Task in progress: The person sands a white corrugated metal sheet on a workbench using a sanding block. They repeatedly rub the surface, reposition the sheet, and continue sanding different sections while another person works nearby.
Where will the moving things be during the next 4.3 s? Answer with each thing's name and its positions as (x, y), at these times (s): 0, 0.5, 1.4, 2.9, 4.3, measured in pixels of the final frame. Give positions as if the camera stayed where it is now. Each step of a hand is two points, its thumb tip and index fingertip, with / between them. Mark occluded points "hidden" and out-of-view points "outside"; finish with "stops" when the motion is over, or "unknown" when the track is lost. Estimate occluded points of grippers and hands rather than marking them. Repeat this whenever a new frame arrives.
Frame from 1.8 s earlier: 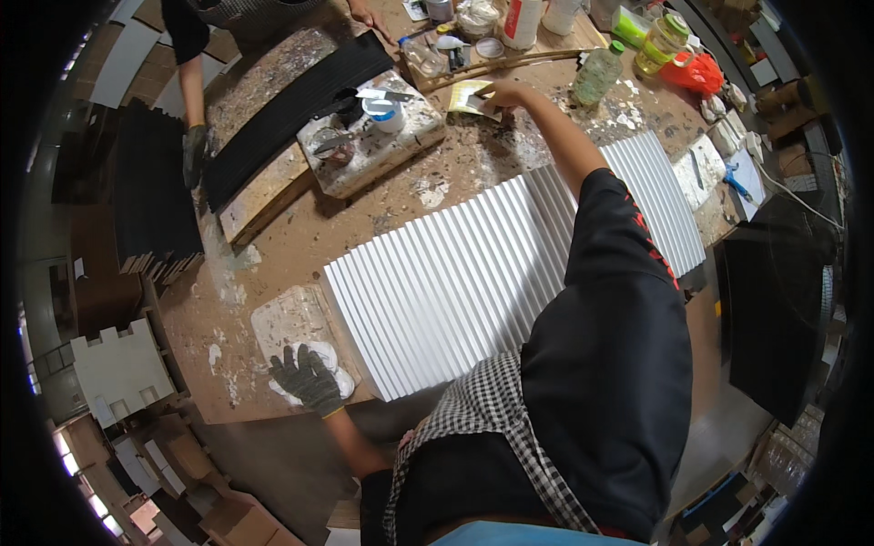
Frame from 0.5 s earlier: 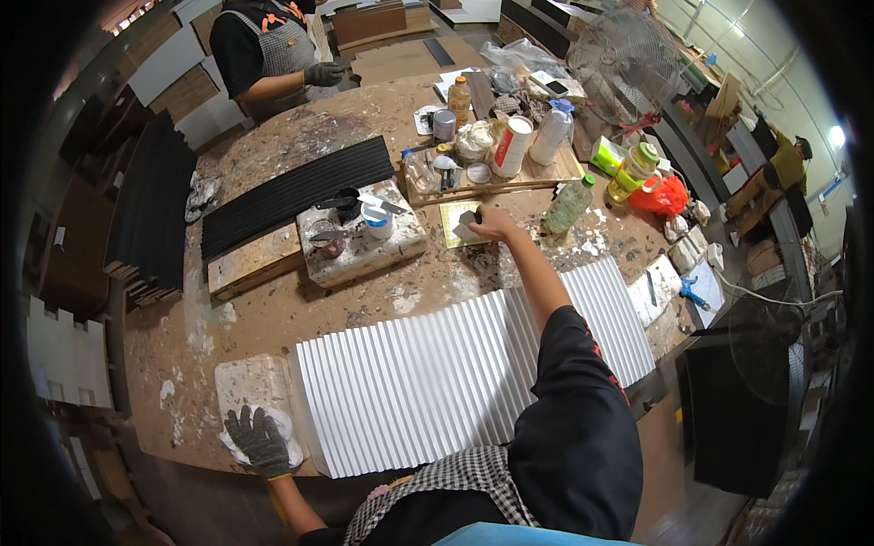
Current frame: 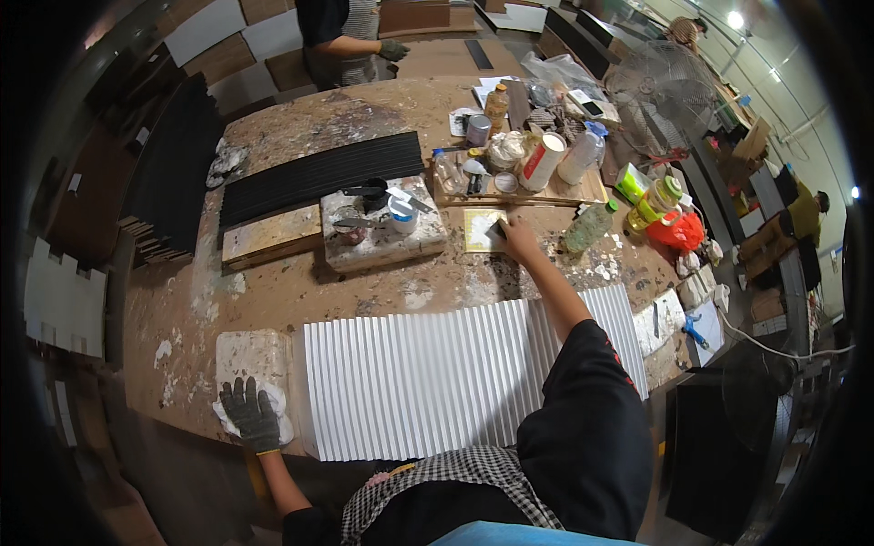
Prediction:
small dark sanding block: (498, 231) (495, 220) (554, 291) (424, 420) (368, 476)
right hand: (491, 238)/(493, 216) (493, 226)/(497, 210) (565, 302)/(540, 285) (439, 429)/(409, 408) (384, 480)/(356, 469)

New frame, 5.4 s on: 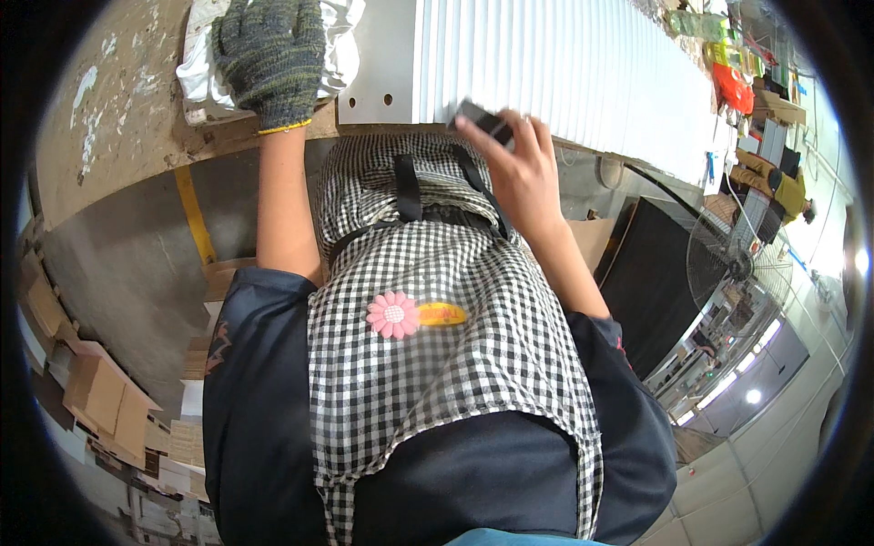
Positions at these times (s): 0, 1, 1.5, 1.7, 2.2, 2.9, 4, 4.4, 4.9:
small dark sanding block: (481, 124) (456, 74) outside (430, 6) outside (448, 70) (474, 126) (485, 74) outside
left hand: (307, 9)/outside (311, 9)/outside (316, 7)/outside (316, 8)/(303, 1) (320, 5)/outside (319, 7)/outside (320, 6)/outside (341, 16)/outside (319, 13)/(308, 3)
right hand: (497, 148)/(462, 120) (475, 98)/(435, 70) outside (438, 12)/(412, 1) outside (457, 95)/(433, 61) (475, 155)/(480, 108) (491, 100)/(477, 61) outside

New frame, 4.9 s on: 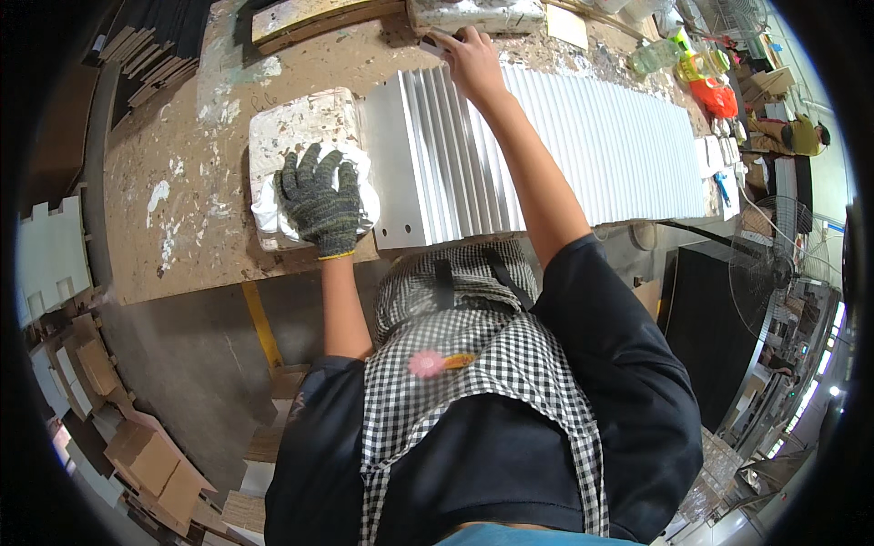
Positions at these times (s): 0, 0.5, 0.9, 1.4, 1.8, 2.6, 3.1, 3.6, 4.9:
small dark sanding block: (438, 44) (468, 208) (434, 74) (481, 180) (447, 45) (581, 101) (624, 183) (681, 197) (587, 36)
left hand: (345, 165)/(335, 157) (337, 167)/(335, 154) (340, 163)/(336, 149) (338, 172)/(336, 155) (328, 166)/(327, 154) (327, 161)/(323, 149) (327, 162)/(321, 151) (308, 163)/(296, 155) (283, 181)/(270, 179)
right hand: (445, 56)/(429, 39) (494, 217)/(453, 204) (446, 86)/(426, 67) (503, 194)/(464, 176) (449, 62)/(434, 42) (580, 113)/(571, 93) (612, 192)/(625, 171) (677, 205)/(685, 188) (547, 154)/(537, 138)

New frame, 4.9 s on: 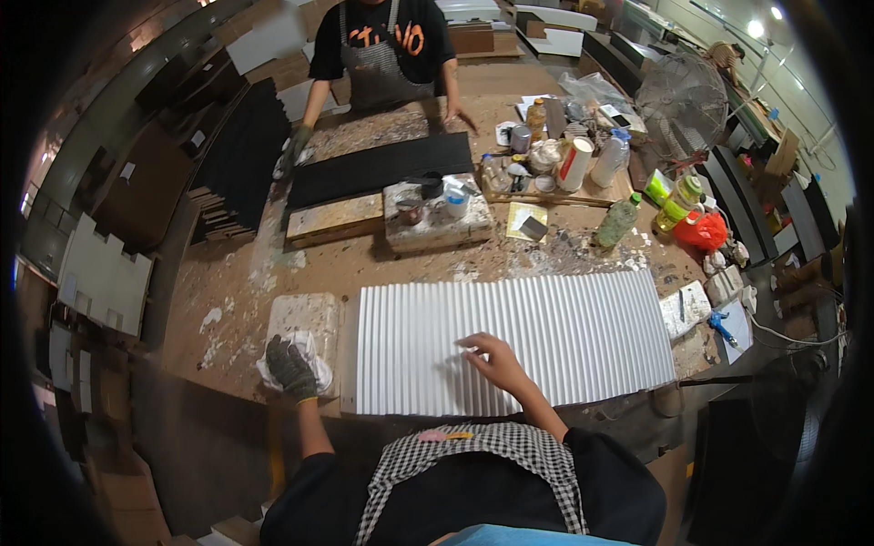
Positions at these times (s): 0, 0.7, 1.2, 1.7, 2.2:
white cloth rag: (299, 363) (400, 391) (324, 393) (421, 382) (631, 395)
left hand: (290, 345)/(283, 341) (376, 369)/(376, 354) (293, 379)/(287, 362) (366, 357)/(371, 344) (529, 281)/(522, 271)
right hand: (467, 353)/(459, 340) (410, 389)/(406, 358) (342, 398)/(349, 382) (427, 391)/(431, 376) (643, 388)/(658, 373)

